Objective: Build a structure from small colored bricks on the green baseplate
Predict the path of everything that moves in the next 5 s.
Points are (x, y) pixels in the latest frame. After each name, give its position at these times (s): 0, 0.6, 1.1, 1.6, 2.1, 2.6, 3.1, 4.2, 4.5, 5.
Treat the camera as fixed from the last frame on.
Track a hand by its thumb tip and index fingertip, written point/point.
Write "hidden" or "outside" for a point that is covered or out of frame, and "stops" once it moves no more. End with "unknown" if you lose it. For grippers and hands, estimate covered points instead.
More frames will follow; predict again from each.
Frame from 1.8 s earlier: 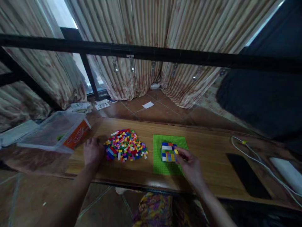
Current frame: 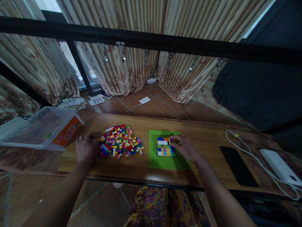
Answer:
long red brick: hidden hidden hidden hidden hidden hidden hidden (111, 150) (112, 149) (161, 152)
right hand: (171, 143)/(168, 140) (171, 143)/(168, 139) (165, 160)/(164, 137) (170, 155)/(169, 139) (127, 162)/(125, 150) (120, 154)/(116, 147) (115, 156)/(109, 145) (107, 152)/(107, 147) (110, 150)/(107, 147) (167, 157)/(162, 151)

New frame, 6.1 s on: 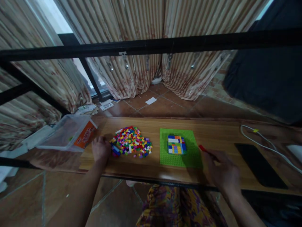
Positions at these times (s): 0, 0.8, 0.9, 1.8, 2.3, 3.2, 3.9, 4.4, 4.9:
long red brick: (203, 149) (143, 162) stops
small blue brick: hidden hidden hidden (187, 151) (187, 147) (182, 138) (182, 140) (182, 140) hidden
right hand: (204, 154)/(203, 152) (147, 157)/(143, 157) (147, 156)/(143, 156) (189, 153)/(185, 150) (188, 150)/(187, 147) (182, 138)/(181, 140) (182, 139)/(182, 141) (182, 139)/(182, 141) (186, 148)/(183, 148)

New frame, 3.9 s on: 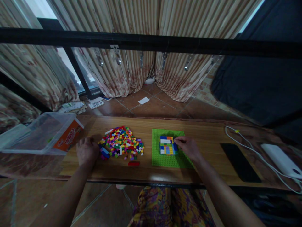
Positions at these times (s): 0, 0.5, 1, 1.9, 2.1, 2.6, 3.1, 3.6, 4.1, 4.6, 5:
small dark brick: hidden hidden hidden hidden hidden hidden hidden (141, 139) (165, 137) (178, 141) (175, 140)
right hand: (174, 140)/(174, 142) (174, 140)/(173, 142) (178, 149)/(175, 149) (137, 150)/(135, 151) (140, 140)/(138, 141) (139, 141)/(138, 143) (145, 138)/(142, 141) (142, 140)/(140, 142) (166, 138)/(164, 137) (177, 141)/(177, 141) (175, 140)/(173, 140)

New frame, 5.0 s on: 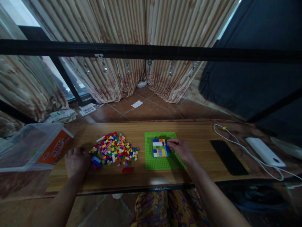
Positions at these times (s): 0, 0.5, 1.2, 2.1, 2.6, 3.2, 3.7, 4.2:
right hand: (167, 142)/(166, 142) (167, 145)/(165, 142) (167, 140)/(161, 135) (166, 139)/(162, 137) (165, 139)/(160, 138) (169, 132)/(166, 134) (163, 140)/(164, 142) (164, 138)/(164, 140)

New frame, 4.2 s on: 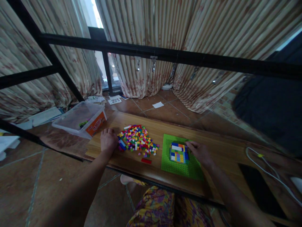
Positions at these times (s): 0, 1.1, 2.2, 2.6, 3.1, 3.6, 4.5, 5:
tiny colored brick: hidden (155, 141) (187, 147) (187, 147) (187, 147) (187, 148) hidden hidden
right hand: (187, 143)/(185, 145) (157, 142)/(153, 141) (189, 149)/(185, 147) (189, 149)/(186, 147) (188, 148)/(186, 148) (188, 148)/(186, 149) (134, 151)/(130, 150) (151, 147)/(147, 147)

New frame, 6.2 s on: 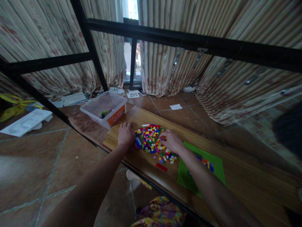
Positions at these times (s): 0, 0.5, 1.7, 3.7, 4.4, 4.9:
small lavender brick: hidden hidden (162, 137) outside (228, 171) (224, 168)
right hand: (161, 141)/(159, 139) (163, 139)/(161, 138) (163, 138)/(159, 136) outside (232, 170)/(220, 166) (229, 169)/(220, 165)

